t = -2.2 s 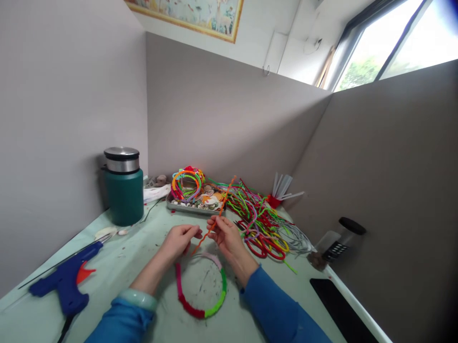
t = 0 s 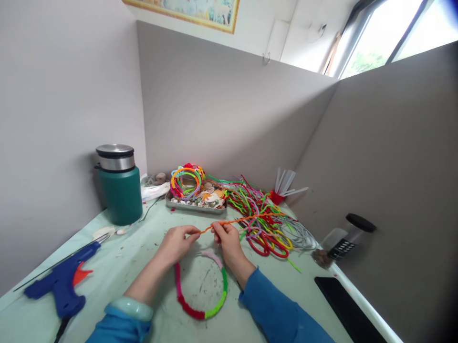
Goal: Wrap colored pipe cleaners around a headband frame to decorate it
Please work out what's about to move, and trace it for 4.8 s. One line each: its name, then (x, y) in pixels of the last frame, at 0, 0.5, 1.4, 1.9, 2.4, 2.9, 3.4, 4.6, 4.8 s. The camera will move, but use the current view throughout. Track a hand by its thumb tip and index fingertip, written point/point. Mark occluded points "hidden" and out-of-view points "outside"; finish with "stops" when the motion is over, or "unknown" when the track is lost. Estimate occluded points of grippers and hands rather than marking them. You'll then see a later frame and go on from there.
orange pipe cleaner: (235, 221) (230, 222) (235, 228) (228, 221) (223, 221) (232, 219) (225, 220) (217, 223) (216, 224)

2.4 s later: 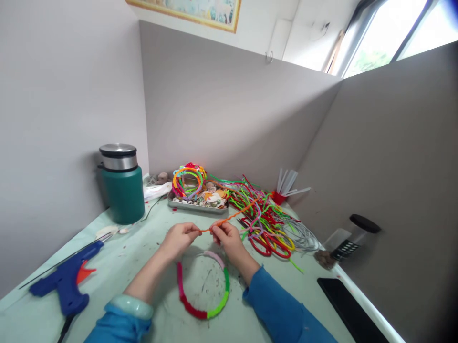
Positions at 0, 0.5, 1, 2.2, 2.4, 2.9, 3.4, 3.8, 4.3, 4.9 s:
orange pipe cleaner: (225, 221) (234, 219) (226, 220) (219, 223) (218, 224) (213, 226) (201, 229) (208, 239) (192, 237) (203, 243)
left hand: (202, 233)/(202, 237) (206, 233)/(206, 232) (202, 229)/(202, 236) (198, 229)/(199, 235) (200, 228)/(202, 235) (200, 231)/(202, 233) (199, 229)/(200, 235) (209, 239)/(207, 246) (203, 232)/(205, 236) (206, 239)/(204, 245)

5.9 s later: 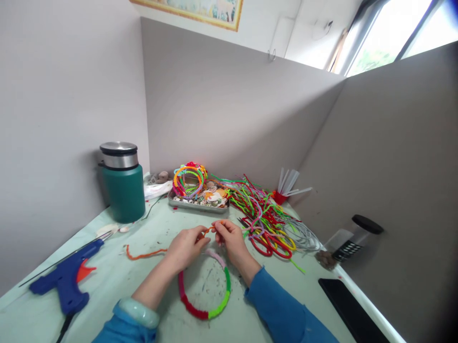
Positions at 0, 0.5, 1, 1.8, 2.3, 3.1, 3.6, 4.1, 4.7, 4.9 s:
orange pipe cleaner: (166, 251) (161, 251) (159, 252) (158, 249) (160, 249) (152, 245) (160, 249) (162, 251) stops
left hand: (207, 237)/(209, 236) (205, 231)/(206, 238) (205, 229)/(205, 236) (205, 232)/(206, 235) (207, 234)/(206, 240) (204, 232)/(204, 236) (204, 230)/(205, 238) (206, 231)/(208, 238) (206, 233)/(204, 246) (204, 232)/(203, 242)
right hand: (217, 224)/(213, 226) (218, 222)/(213, 227) (213, 229)/(212, 230) (216, 224)/(212, 233) (214, 231)/(214, 233) (212, 229)/(212, 236) (220, 222)/(215, 229) (216, 226)/(214, 231) (220, 222)/(217, 227) (215, 226)/(212, 226)

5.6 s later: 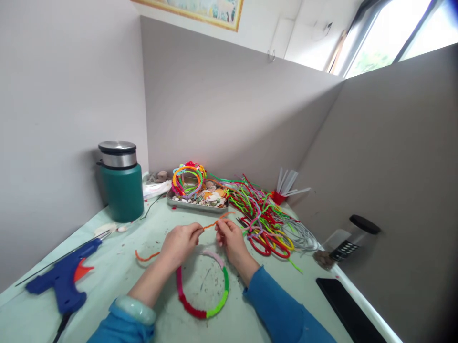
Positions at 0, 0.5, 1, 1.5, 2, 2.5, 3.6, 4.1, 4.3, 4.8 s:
orange pipe cleaner: (188, 236) (200, 234) (204, 229) (207, 231) (216, 225) (222, 222) (237, 215) (235, 220) (235, 218) (237, 216)
right hand: (219, 222)/(217, 228) (214, 227)/(214, 231) (221, 221)/(219, 224) (211, 230)/(211, 232) (212, 226)/(210, 233) (217, 222)/(214, 229) (215, 223)/(212, 229) (215, 223)/(212, 230) (212, 226)/(213, 232) (211, 227)/(211, 232)

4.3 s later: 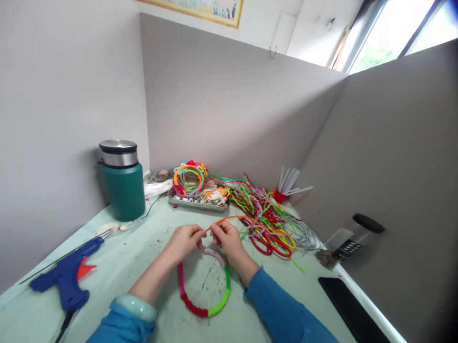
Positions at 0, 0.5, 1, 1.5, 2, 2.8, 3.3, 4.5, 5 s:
multicolored wrapped headband ring: (204, 282) (204, 282) (204, 282) (204, 274) (202, 278) (209, 275) (213, 272) (216, 277) (216, 281)
orange pipe cleaner: (236, 217) (238, 215) (236, 209) (231, 208) (221, 209) (225, 206) (230, 210) (229, 218) (224, 217)
left hand: (206, 231)/(206, 241) (205, 233)/(206, 244) (200, 248)/(201, 250) (204, 244)/(205, 249) (208, 248)/(207, 250) (211, 242)/(207, 245) (209, 241)/(215, 239) (211, 246)/(217, 244) (215, 249)/(212, 251)
right hand: (213, 225)/(214, 231) (212, 226)/(212, 231) (213, 229)/(214, 236) (209, 232)/(212, 238) (208, 234)/(211, 240) (212, 230)/(214, 239) (215, 228)/(217, 238) (222, 231)/(222, 243) (239, 238)/(238, 231)

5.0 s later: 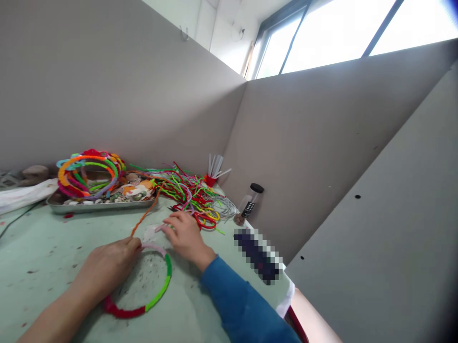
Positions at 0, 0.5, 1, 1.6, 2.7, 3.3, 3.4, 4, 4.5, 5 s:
multicolored wrapped headband ring: (138, 280) (139, 279) (139, 280) (140, 280) (128, 250) (124, 246) (119, 246) (119, 243) (129, 243) (123, 247)
orange pipe cleaner: (148, 212) (147, 209) (147, 208) (146, 209) (159, 208) (160, 181) (157, 184) (158, 202) (163, 207) (165, 222)
left hand: (137, 248)/(135, 252) (139, 246)/(137, 251) (139, 248)/(137, 252) (139, 248)/(136, 253) (119, 227)/(117, 226) (119, 225)/(116, 229) (118, 225)/(115, 229) (120, 224)/(117, 229) (118, 226)/(117, 226) (110, 225)/(117, 232)
right hand: (164, 228)/(164, 222) (243, 250)/(252, 235) (244, 250)/(249, 233) (243, 248)/(250, 235) (128, 225)/(122, 223) (130, 218)/(128, 220) (129, 218)/(127, 221) (130, 220)/(123, 223) (129, 224)/(123, 225) (121, 234)/(113, 231)

